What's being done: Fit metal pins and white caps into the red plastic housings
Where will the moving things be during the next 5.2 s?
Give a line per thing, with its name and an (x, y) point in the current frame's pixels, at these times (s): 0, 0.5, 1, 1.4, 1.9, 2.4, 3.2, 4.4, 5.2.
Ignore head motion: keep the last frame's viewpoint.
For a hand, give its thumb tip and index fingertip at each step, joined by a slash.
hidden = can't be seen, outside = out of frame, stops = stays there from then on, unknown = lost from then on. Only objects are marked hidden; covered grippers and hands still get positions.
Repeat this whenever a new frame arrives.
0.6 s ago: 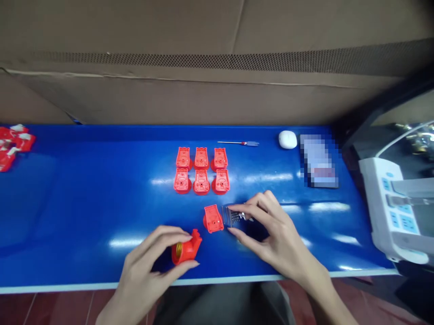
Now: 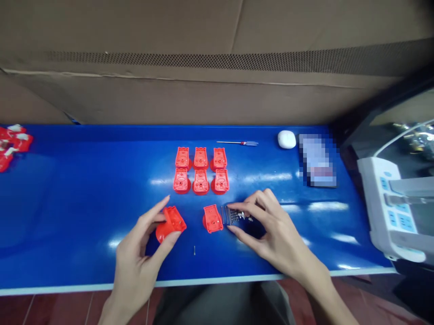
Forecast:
red plastic housing: (171, 224) (179, 220) (182, 219) (185, 220) (185, 219) (186, 219) (187, 220) (188, 220) (193, 221)
short metal pin: (195, 251) (195, 251) (195, 251) (195, 251) (195, 254) (239, 222) (233, 215) hidden hidden
left hand: (173, 230)/(164, 202) (183, 231)/(176, 218) (185, 230)/(182, 217) (186, 230)/(185, 219) (186, 231)/(186, 219) (188, 230)/(187, 219) (188, 231)/(188, 220) (188, 233)/(189, 221) (193, 234)/(189, 208)
right hand: (234, 224)/(228, 208) (235, 223)/(228, 208) (239, 237)/(232, 222) (198, 257)/(197, 249) (197, 259)/(195, 255) (243, 232)/(243, 221) (238, 221)/(234, 213) (231, 223)/(224, 217) (219, 236)/(214, 206)

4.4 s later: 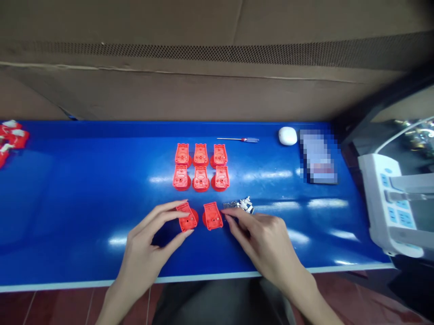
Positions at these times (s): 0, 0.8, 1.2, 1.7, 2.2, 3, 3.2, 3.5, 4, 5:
red plastic housing: (187, 217) (193, 218) (192, 220) (192, 219) (194, 219) (203, 214) (216, 217) (232, 224) (251, 179) (241, 179)
red plastic housing: (212, 216) (212, 216) (212, 218) (254, 172) (238, 156) stops
left hand: (187, 229)/(188, 218) (192, 231)/(189, 205) (191, 232)/(189, 205) (192, 231)/(189, 205) (194, 231)/(192, 206) (204, 228)/(199, 200) (217, 231)/(210, 196) (227, 240)/(215, 195) (214, 227)/(201, 191) (184, 208)/(163, 180)
right hand: (231, 219)/(224, 214) (219, 232)/(214, 203) (216, 228)/(212, 207) (254, 185)/(261, 162) (238, 163)/(239, 146) (245, 166)/(248, 139) (252, 206)/(245, 179) (242, 245)/(232, 207) (256, 189)/(255, 165) (245, 189)/(245, 166)

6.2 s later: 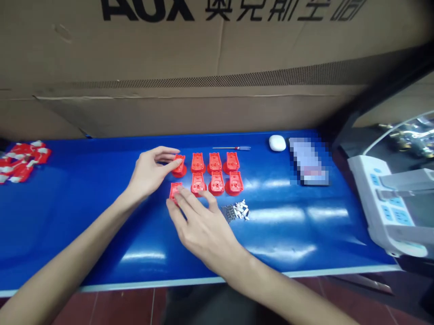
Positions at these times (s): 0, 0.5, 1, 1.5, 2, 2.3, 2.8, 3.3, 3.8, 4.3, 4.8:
red plastic housing: (179, 165) (177, 221) (186, 222) (187, 219) (189, 216) (189, 216) (189, 216) (189, 216) (190, 211) stops
red plastic housing: (176, 190) (200, 233) (205, 230) (207, 220) (209, 217) stops
thin metal pin: (218, 214) (218, 214) (218, 214) (218, 214) (218, 214) (218, 214) (218, 214) (218, 216) (214, 234) (196, 240) (229, 221)
left hand: (186, 161)/(179, 153) (180, 215)/(179, 205) (189, 236)/(187, 207) (195, 231)/(199, 202) (202, 229)/(206, 198) (202, 230)/(204, 198) (200, 230)/(205, 202) (202, 228)/(206, 200) (194, 242)/(201, 220) (199, 241)/(195, 247) (198, 217)/(203, 186)
right hand: (177, 216)/(169, 200) (208, 253)/(193, 241) (211, 243)/(204, 221) (214, 231)/(207, 212) (218, 231)/(213, 209) (228, 227)/(222, 207) (225, 222)/(219, 207) (224, 222)/(219, 208) (217, 244)/(216, 220) (198, 247)/(192, 236) (236, 221)/(236, 222)

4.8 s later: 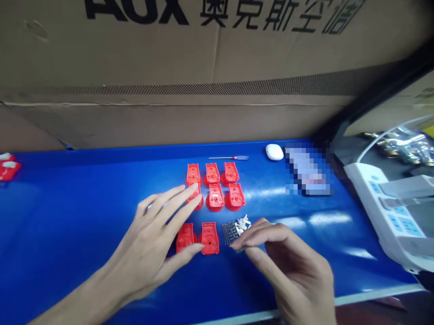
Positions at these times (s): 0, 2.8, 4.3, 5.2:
red plastic housing: (210, 238) (210, 238) (214, 246) (211, 245)
thin metal pin: (237, 249) (241, 249) (229, 254) (225, 253)
left hand: (196, 242)/(202, 202) (174, 275)/(195, 258) (209, 249)/(226, 231) (206, 250)/(231, 243)
right hand: (246, 248)/(246, 250) (249, 248)/(247, 234) (237, 263)/(234, 263) (235, 255)/(232, 266)

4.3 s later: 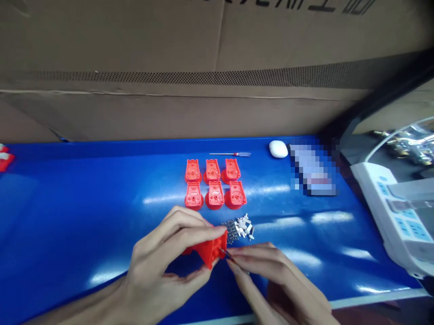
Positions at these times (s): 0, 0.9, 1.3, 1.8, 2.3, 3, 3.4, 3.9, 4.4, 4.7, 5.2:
red plastic housing: (188, 250) (188, 250) (188, 250) (188, 250) (188, 250) (188, 250) (188, 250) (185, 238) (186, 238) (186, 240) (186, 246)
red plastic housing: (212, 247) (207, 247) (209, 249) (210, 244) (210, 238) stops
thin metal pin: (228, 255) (222, 254) (224, 255) (226, 256) (218, 243) stops
thin metal pin: hidden hidden hidden (223, 235) (223, 235) (223, 235) (221, 237) (224, 249) (223, 264) (216, 272) (200, 282)
left hand: (207, 250)/(225, 234) (203, 251)/(231, 247) (204, 254)/(228, 245) (211, 246)/(220, 231) (209, 244)/(214, 228) (194, 254)/(196, 216) (192, 251)/(191, 214) (189, 246)/(192, 220) (191, 246)/(194, 220) (191, 247)/(194, 222) (183, 252)/(192, 232)
right hand: (235, 266)/(232, 268) (233, 257)/(230, 269) (231, 258)/(226, 272) (242, 268)/(237, 262) (238, 250)/(233, 231) (229, 248)/(223, 227) (227, 247)/(222, 231) (232, 253)/(227, 246) (238, 269)/(229, 264) (229, 282)/(226, 284) (218, 285)/(211, 283)

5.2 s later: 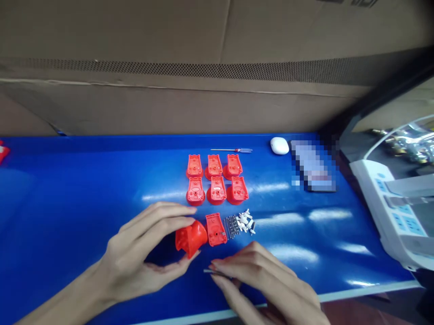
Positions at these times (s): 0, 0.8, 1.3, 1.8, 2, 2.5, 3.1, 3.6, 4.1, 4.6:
red plastic housing: (191, 237) (184, 246) (190, 252) (192, 246) (190, 242) (190, 242) (190, 244) (189, 243) (189, 244) (188, 240)
thin metal pin: (210, 271) (196, 273) (194, 265) (201, 263) (198, 261) (198, 262) (196, 263) (197, 262) (196, 263) (197, 259)
left hand: (186, 245)/(196, 225) (185, 244)/(205, 231) (197, 266)/(217, 238) (198, 266)/(207, 248) (197, 262)/(205, 244) (199, 265)/(208, 245) (197, 265)/(206, 249) (197, 266)/(204, 246) (196, 269)/(202, 247) (197, 261)/(203, 240)
right hand: (222, 276)/(216, 273) (209, 275)/(202, 277) (214, 272)/(201, 268) (220, 268)/(211, 267) (216, 269)/(208, 265) stops

